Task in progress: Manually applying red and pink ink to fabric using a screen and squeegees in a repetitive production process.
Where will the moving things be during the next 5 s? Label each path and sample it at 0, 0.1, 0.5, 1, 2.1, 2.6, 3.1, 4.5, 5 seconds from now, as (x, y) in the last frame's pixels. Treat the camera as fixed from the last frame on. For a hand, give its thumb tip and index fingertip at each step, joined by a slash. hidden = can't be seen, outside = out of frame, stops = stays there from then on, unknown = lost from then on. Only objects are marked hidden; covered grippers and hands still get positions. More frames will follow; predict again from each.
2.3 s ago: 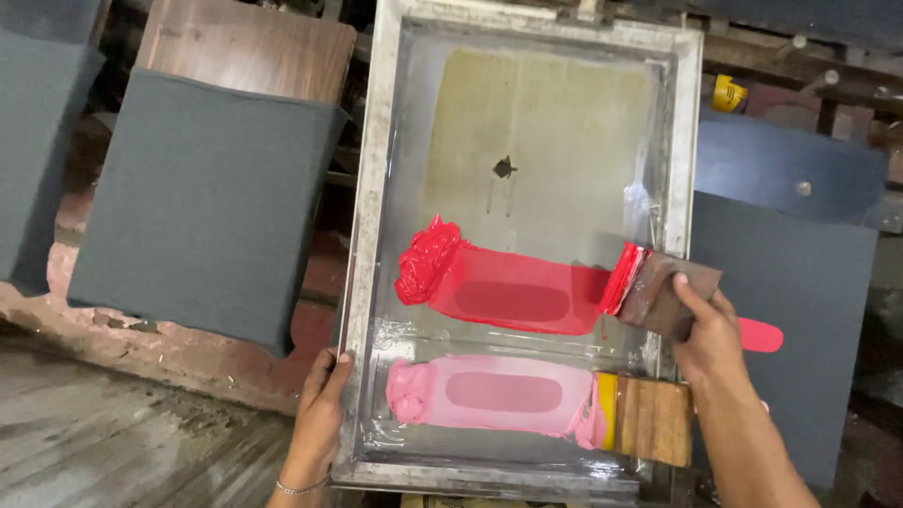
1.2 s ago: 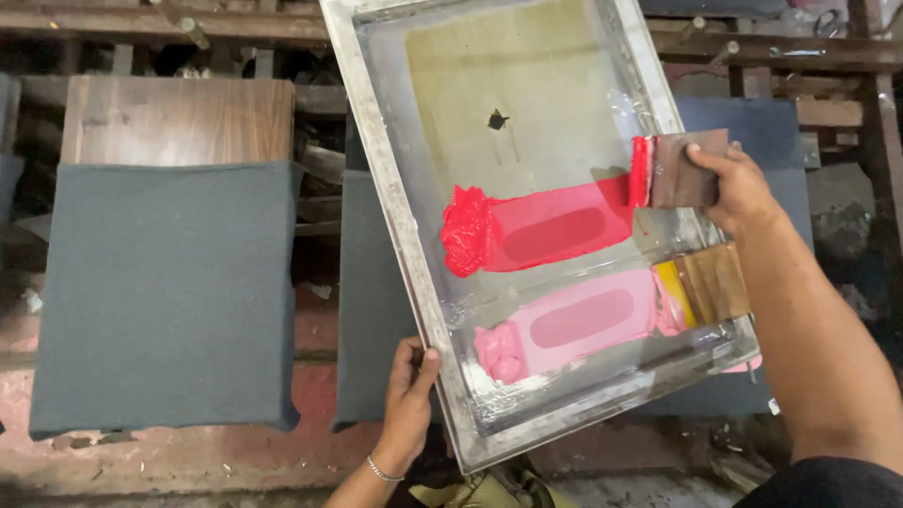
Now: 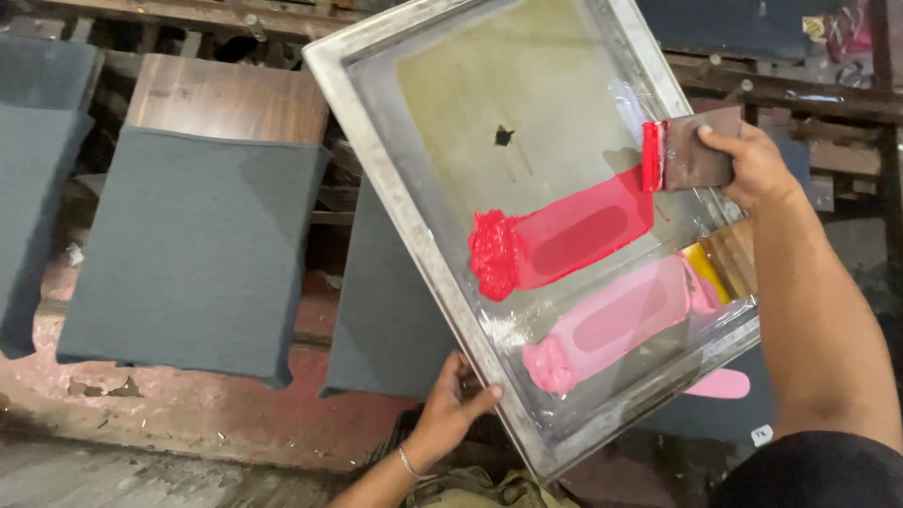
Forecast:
metal-framed printing screen: (553, 214) (552, 238) (549, 258) (542, 269) (538, 274) (531, 271) (527, 269) (517, 265) (407, 231)
dark brown squeegee with red-inked blade: (691, 151) (691, 168) (691, 132) (675, 144) (662, 152) (660, 151) (655, 151) (645, 145) (498, 136)
light wooden squeegee with yellow blade: (727, 262) (734, 274) (767, 216) (758, 227) (746, 232) (743, 233) (739, 233) (730, 226) (618, 192)
left hand: (498, 389)/(484, 365) (520, 438)/(501, 392) (572, 485)/(573, 479) (563, 419)/(564, 416) (503, 460)/(507, 461) unknown
right hand: (701, 131)/(701, 125) (700, 148)/(697, 144) (699, 110)/(694, 109) (685, 126)/(689, 120) (669, 134)/(671, 125) (666, 135)/(668, 132) (660, 132)/(659, 129) (649, 127)/(657, 123) (495, 121)/(494, 102)

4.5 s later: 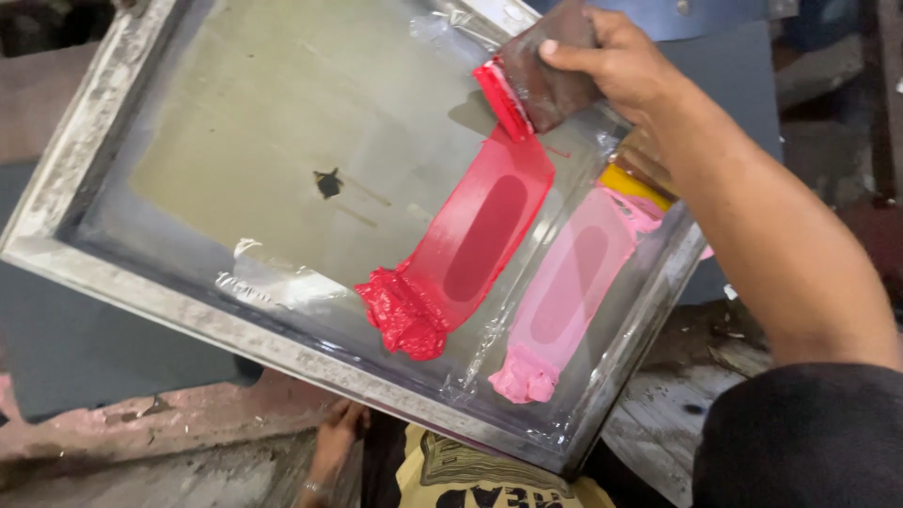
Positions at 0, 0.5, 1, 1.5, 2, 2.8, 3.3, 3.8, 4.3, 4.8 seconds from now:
metal-framed printing screen: (398, 219) (294, 180) (276, 120) (354, 161) (351, 172) (348, 156) (355, 162) (350, 156) (335, 157) (332, 159)
dark brown squeegee with red-inked blade: (540, 73) (392, 62) (401, 10) (470, 129) (456, 151) (447, 152) (447, 148) (309, 192) (321, 205) (394, 192)
light wooden squeegee with yellow blade: (641, 169) (521, 129) (510, 111) (489, 253) (473, 267) stops
right hand: (542, 50)/(555, 43) (376, 46)/(389, 17) outside (481, 106)/(491, 100) (466, 133)/(472, 131) (439, 131)/(477, 125) (449, 134)/(469, 117) (322, 188)/(306, 196) (332, 188)/(330, 202) (429, 167)/(398, 195)

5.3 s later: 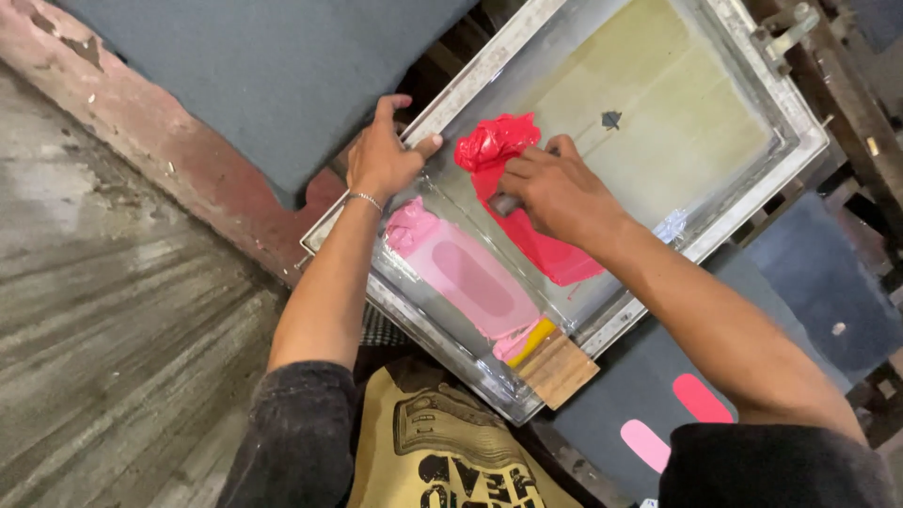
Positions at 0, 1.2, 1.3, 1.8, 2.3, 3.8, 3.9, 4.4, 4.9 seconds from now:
metal-framed printing screen: (564, 181) (569, 184) (566, 184) (547, 180) (550, 185) (520, 177) (523, 176) (528, 178) (530, 178)
dark brown squeegee with red-inked blade: (514, 196) (624, 290) stops
light wooden squeegee with yellow blade: (553, 364) (553, 364) (553, 364) (549, 360) (539, 342) (408, 254) (415, 262) (466, 300) (467, 314)
left hand: (437, 139)/(406, 104) (433, 130)/(404, 94) (434, 130)/(405, 96) (425, 131)/(396, 93) (401, 151)/(373, 102) (397, 163)/(379, 124) stops
right hand: (522, 189)/(516, 201) (623, 281)/(646, 290) (627, 289)/(662, 295) (559, 358)/(579, 376) (533, 339)/(575, 329) (423, 256)/(400, 254) (429, 262)/(409, 263) (490, 307)/(456, 301) (484, 313)/(459, 308)

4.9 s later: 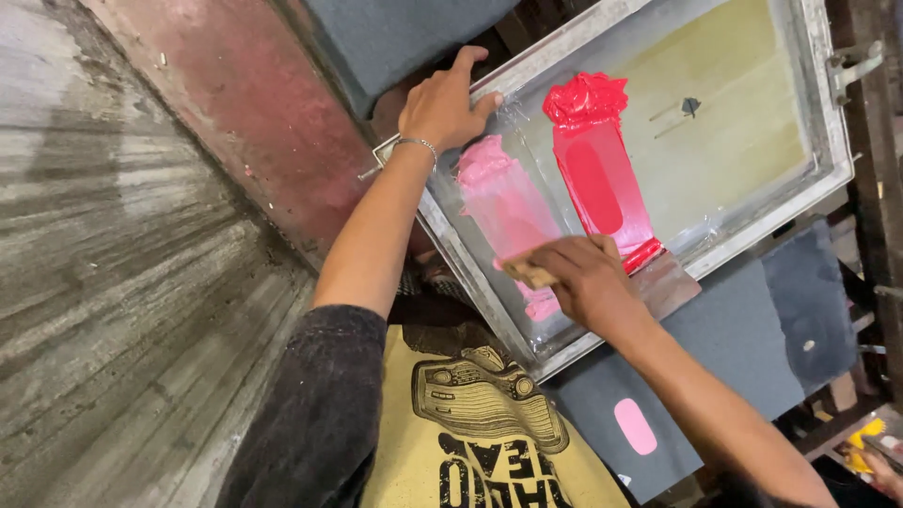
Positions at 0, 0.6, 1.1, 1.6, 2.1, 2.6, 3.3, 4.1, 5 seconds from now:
metal-framed printing screen: (628, 148) (631, 157) (638, 173) (648, 166) (648, 163) (648, 159) (640, 143) (640, 133) (668, 152)
light wooden squeegee with yellow blade: (535, 268) (538, 259) (577, 305) (575, 336) (566, 327) (569, 329) (559, 315) (554, 307) (551, 307)
left hand: (495, 98)/(480, 57) (491, 100)/(479, 55) (494, 97)/(481, 62) (515, 94)/(491, 53) (510, 91)/(496, 41) (501, 92)/(489, 47) (500, 85)/(486, 43) (505, 96)/(492, 52) (568, 127)/(582, 68)
right hand: (551, 270)/(531, 260) (565, 269)/(540, 262) (587, 316)/(588, 302) (604, 330)/(599, 328) (589, 328)/(592, 323) (590, 338)/(587, 332) (592, 326)/(590, 318) (585, 318)/(581, 309) (582, 319)/(582, 308)

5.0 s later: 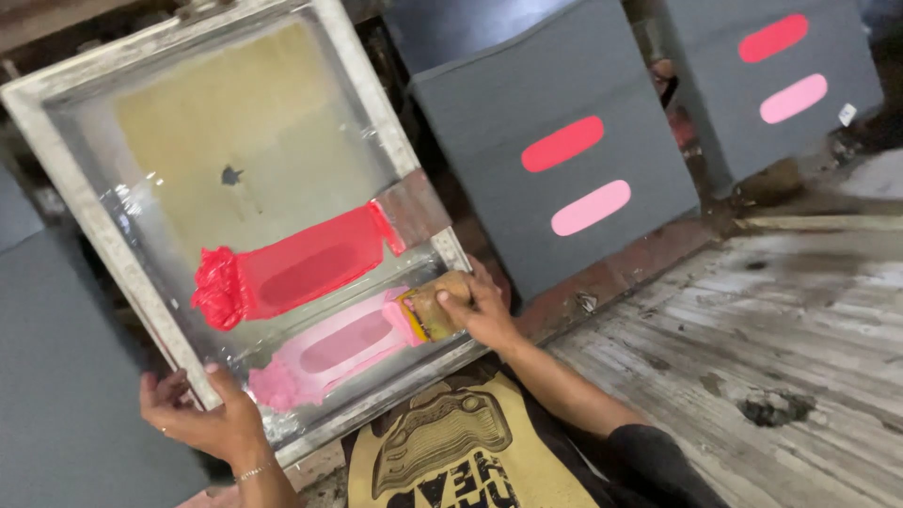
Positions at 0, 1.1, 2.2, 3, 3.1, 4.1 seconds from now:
metal-framed printing screen: (261, 237) (342, 205) (293, 247) (251, 261) stops
light wooden squeegee with yellow blade: (436, 308) (429, 304) (432, 305) (271, 413) (280, 405) (291, 405)
left hand: (220, 362)/(161, 367) (664, 290)/(640, 273) (230, 396)/(201, 398) (233, 390)/(230, 390) (230, 393)/(227, 393) (228, 397)/(225, 398)
right hand: (441, 295)/(440, 278) (442, 300)/(451, 289) (429, 300)/(430, 284) (286, 409)/(287, 410) (295, 399)/(297, 398) (298, 396)/(298, 396)

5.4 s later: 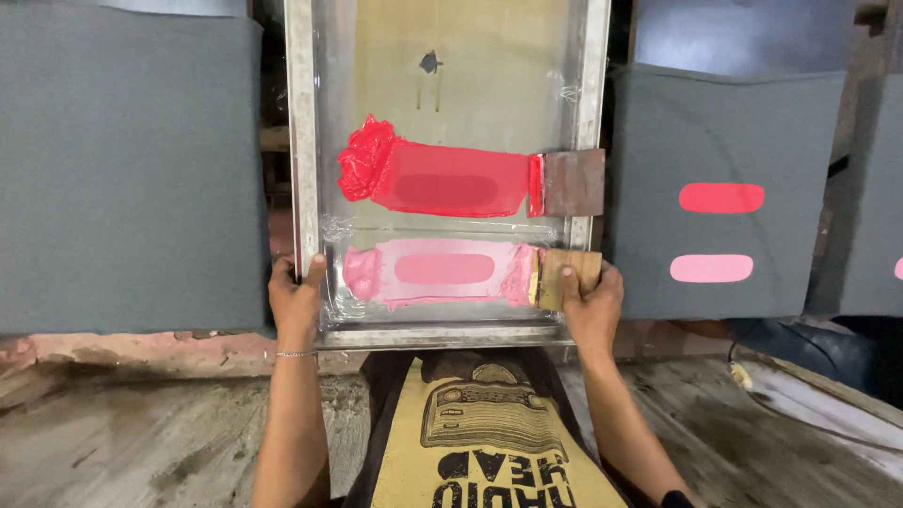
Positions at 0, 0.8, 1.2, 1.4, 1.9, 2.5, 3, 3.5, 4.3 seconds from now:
metal-framed printing screen: (446, 148) (444, 149) (422, 140) (423, 139) (434, 132) (430, 135) (441, 132) (456, 143) (454, 148)
dark brown squeegee with red-inked blade: (567, 183) (512, 167) (394, 189) (388, 195) (442, 197) (436, 187) (463, 191) (537, 180) (576, 162)
left hand: (320, 254)/(310, 260) (328, 249)/(319, 253) (320, 237)/(313, 243) (320, 235)/(312, 242) (325, 233)/(317, 242) (324, 234)/(315, 242) (326, 234)/(319, 243) (324, 232)/(317, 245) (308, 231)/(306, 248)
right hand: (570, 268)/(591, 268) (499, 176)/(518, 152) (400, 182)/(390, 190) (389, 182)/(381, 191) (441, 187)/(440, 196) (444, 181)/(426, 189) (466, 182)/(462, 196) (544, 185)/(537, 178) (578, 138)/(593, 127)

